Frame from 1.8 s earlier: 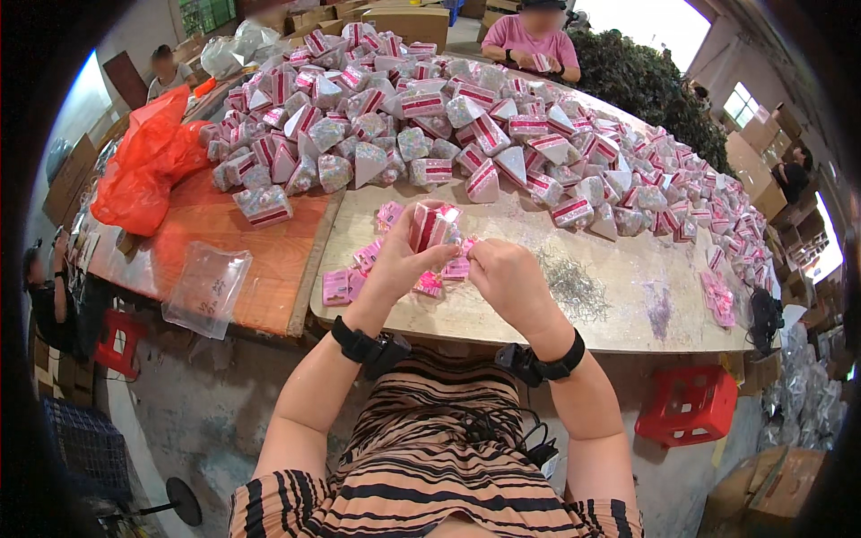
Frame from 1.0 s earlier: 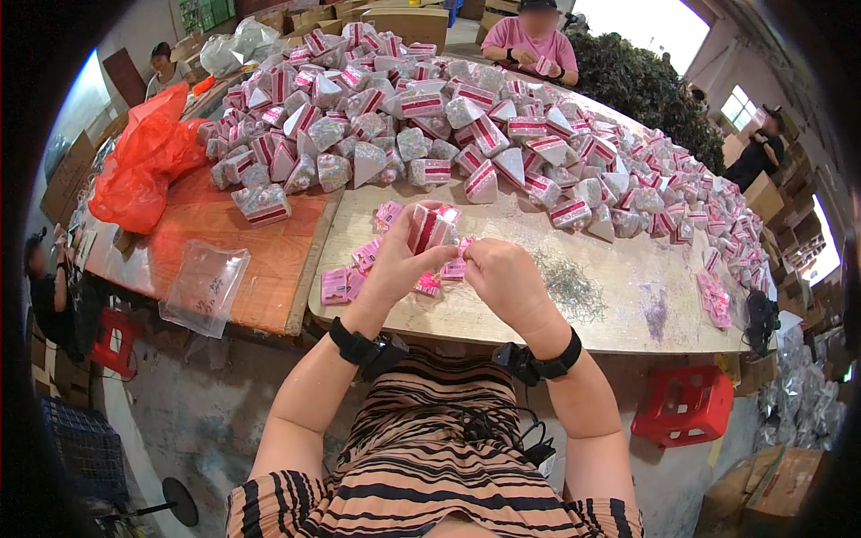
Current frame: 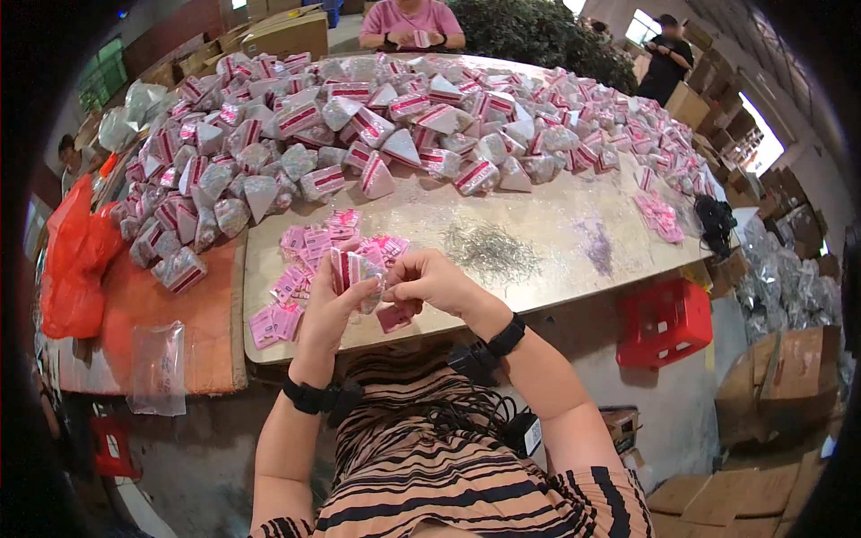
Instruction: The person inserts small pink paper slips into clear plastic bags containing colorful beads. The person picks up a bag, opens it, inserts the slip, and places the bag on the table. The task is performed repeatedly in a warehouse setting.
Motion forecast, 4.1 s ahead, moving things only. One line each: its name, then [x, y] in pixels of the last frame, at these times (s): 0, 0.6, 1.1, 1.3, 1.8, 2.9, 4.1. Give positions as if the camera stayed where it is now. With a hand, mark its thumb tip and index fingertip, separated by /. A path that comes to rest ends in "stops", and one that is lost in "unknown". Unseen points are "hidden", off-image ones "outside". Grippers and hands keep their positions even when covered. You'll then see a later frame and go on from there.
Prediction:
clear bead packet with pink stripe: [357, 276] [493, 223] hidden hidden hidden hidden hidden
small pink paper slip: [394, 317] [518, 260] hidden hidden hidden hidden hidden
left hand: [375, 282]/[358, 244] [374, 289]/[362, 256] [370, 298]/[368, 281] [373, 298]/[372, 283] [381, 301]/[380, 288] [369, 282]/[360, 272] [377, 248]/[379, 249]
right hand: [389, 295]/[393, 293] [529, 230]/[528, 233] [567, 265]/[566, 260] [527, 307]/[534, 287] [493, 328]/[494, 293] [496, 323]/[493, 317] [398, 257]/[402, 250]

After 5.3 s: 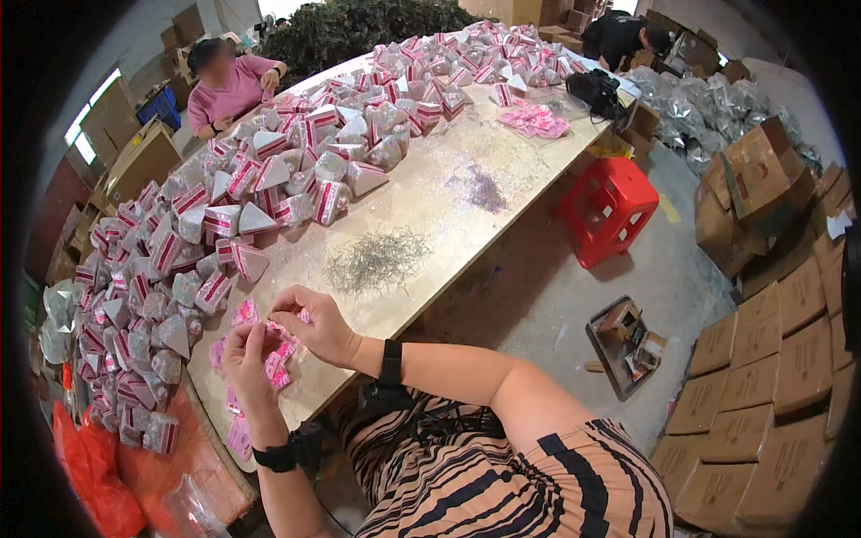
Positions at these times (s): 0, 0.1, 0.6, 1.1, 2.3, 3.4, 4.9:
clear bead packet with pink stripe: [248, 260] [248, 260] [248, 260] [248, 260] [248, 260] [248, 260] [272, 233]
small pink paper slip: [304, 316] [301, 316] [288, 318] [274, 319] [227, 439] [334, 309] [409, 246]
left hand: [254, 325]/[260, 325] [252, 323]/[259, 325] [258, 322]/[265, 322] [261, 348]/[258, 332] [237, 455]/[231, 456] [328, 325]/[333, 330] [277, 251]/[251, 243]
right hand: [276, 317]/[277, 310] [274, 314]/[274, 310] [275, 320]/[270, 318] [278, 327]/[281, 333] [247, 447]/[251, 448] [347, 325]/[341, 323] [415, 238]/[414, 235]

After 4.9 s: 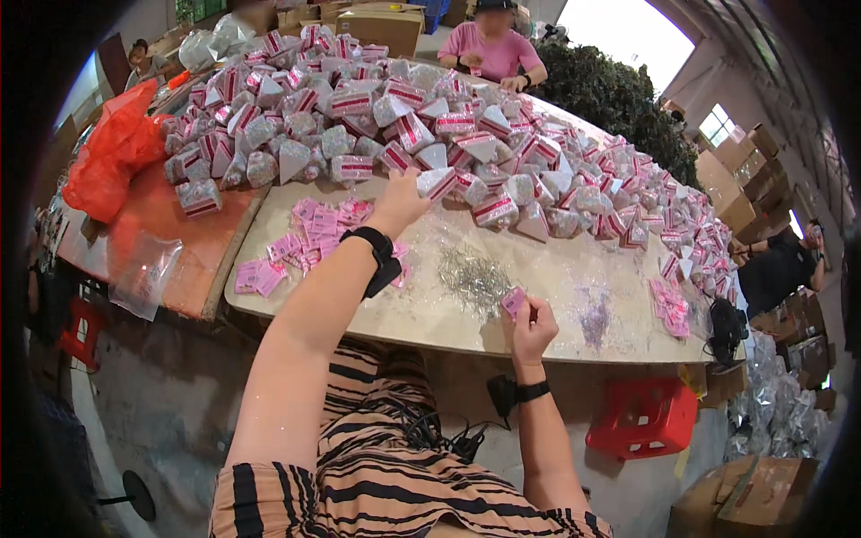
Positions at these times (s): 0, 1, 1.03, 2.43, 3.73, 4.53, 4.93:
clear bead packet with pink stripe: [436, 183] [435, 189] [435, 189] [440, 185] [379, 208] [387, 209] [387, 210]
left hand: [426, 198]/[415, 172] [407, 199]/[403, 188] [408, 200]/[404, 189] [432, 202]/[422, 172] [362, 194]/[384, 202] stops
right hand: [524, 301]/[525, 298] [508, 297]/[510, 297] [508, 297]/[510, 297] [503, 311]/[506, 304] [395, 227]/[398, 224] [403, 234]/[412, 233] [407, 238]/[413, 236]

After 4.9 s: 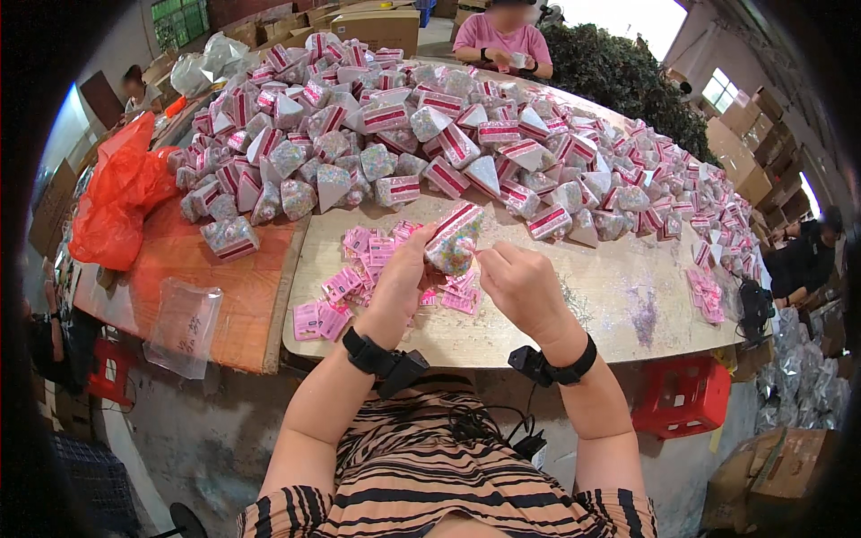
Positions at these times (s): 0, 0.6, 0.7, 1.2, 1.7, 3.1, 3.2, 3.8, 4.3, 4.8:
clear bead packet with pink stripe: [453, 239] [459, 235] [460, 235] [460, 235] [463, 236] [466, 279] [465, 280] hidden hidden hidden
left hand: [430, 221]/[448, 233] [435, 223]/[451, 234] [436, 223]/[451, 234] [436, 223]/[449, 239] [441, 223]/[452, 239] [436, 254]/[451, 263] [437, 254]/[451, 265] [466, 301]/[464, 288] [464, 310]/[463, 296] [463, 316]/[465, 303]
right hand: [484, 271]/[492, 270] [491, 272]/[498, 274] [492, 273]/[498, 274] [493, 272]/[496, 268] [491, 273]/[493, 266] [473, 312]/[480, 328] [473, 312]/[479, 328] [705, 213]/[703, 210] [538, 370]/[551, 343] [539, 374]/[537, 349]

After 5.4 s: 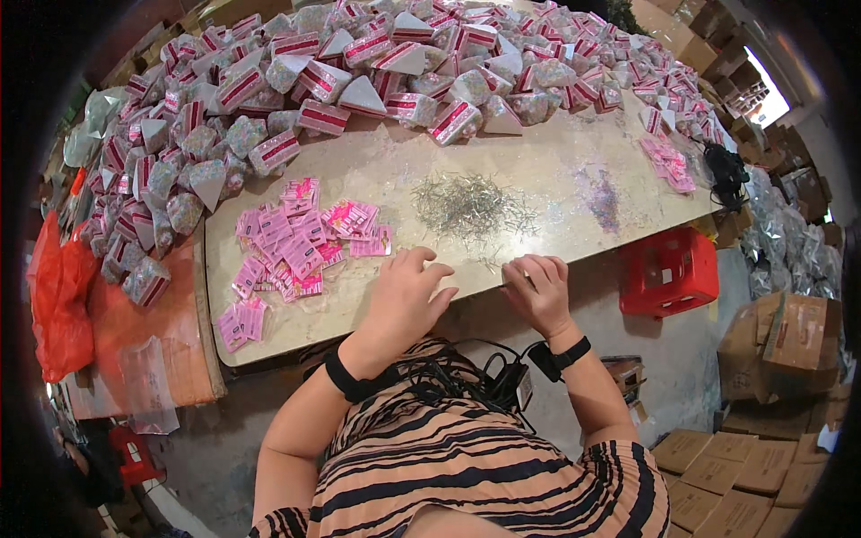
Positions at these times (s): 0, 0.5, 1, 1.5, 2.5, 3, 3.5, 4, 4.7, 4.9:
clear bead packet with pink stripe: [410, 109] [410, 109] [410, 109] [410, 109] [410, 109] [410, 109] [410, 109] [410, 109] [405, 123] [404, 128]
small pink paper slip: hidden hidden hidden hidden [306, 198] [348, 209] [412, 260] hidden hidden hidden
thin silver string: hidden [500, 277] [473, 260] [409, 249] [360, 206] [333, 182] [400, 219] [436, 203] hidden hidden
left hand: [449, 290]/[447, 273] [480, 317]/[492, 273] [466, 264]/[463, 245] [397, 251]/[395, 248] [309, 215]/[297, 204] [325, 187]/[323, 190] [386, 224]/[401, 199] [428, 205]/[426, 208] [418, 125]/[429, 109] [413, 126]/[421, 108]
right hand: [507, 287]/[506, 266] [509, 285]/[508, 280] [479, 266]/[483, 264] [420, 242]/[419, 238] [329, 204]/[329, 203] [346, 168]/[343, 174] [408, 215]/[410, 224] [450, 213]/[449, 204] [502, 195]/[505, 188] [507, 193]/[509, 186]

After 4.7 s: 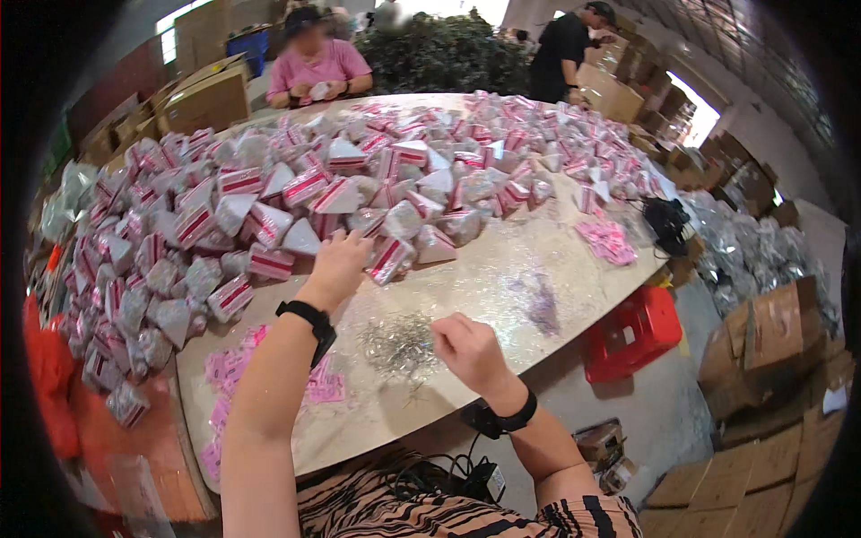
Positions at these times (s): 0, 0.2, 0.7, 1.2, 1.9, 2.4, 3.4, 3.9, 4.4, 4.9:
clear bead packet with pink stripe: [344, 268] [343, 274] [340, 290] [342, 302] [327, 303] [325, 308] [322, 311] [324, 317] [338, 366] hidden
small pink paper slip: hidden hidden hidden hidden hidden hidden hidden [374, 349] [370, 400] hidden
left hand: [359, 262]/[368, 244] [354, 263]/[360, 245] [322, 300]/[324, 282] [323, 317]/[328, 299] [327, 326]/[301, 296] [328, 331]/[295, 302] [330, 337]/[295, 304] [327, 336]/[302, 307] [331, 379]/[315, 354] [315, 386]/[307, 369]
right hand: [439, 334]/[440, 329] [443, 332]/[443, 328] [379, 319]/[379, 315] [369, 322]/[377, 321] [370, 332]/[377, 328] [368, 334]/[375, 330] [369, 325]/[372, 322] [362, 338]/[366, 342] [363, 374]/[369, 377] [560, 211]/[561, 198]

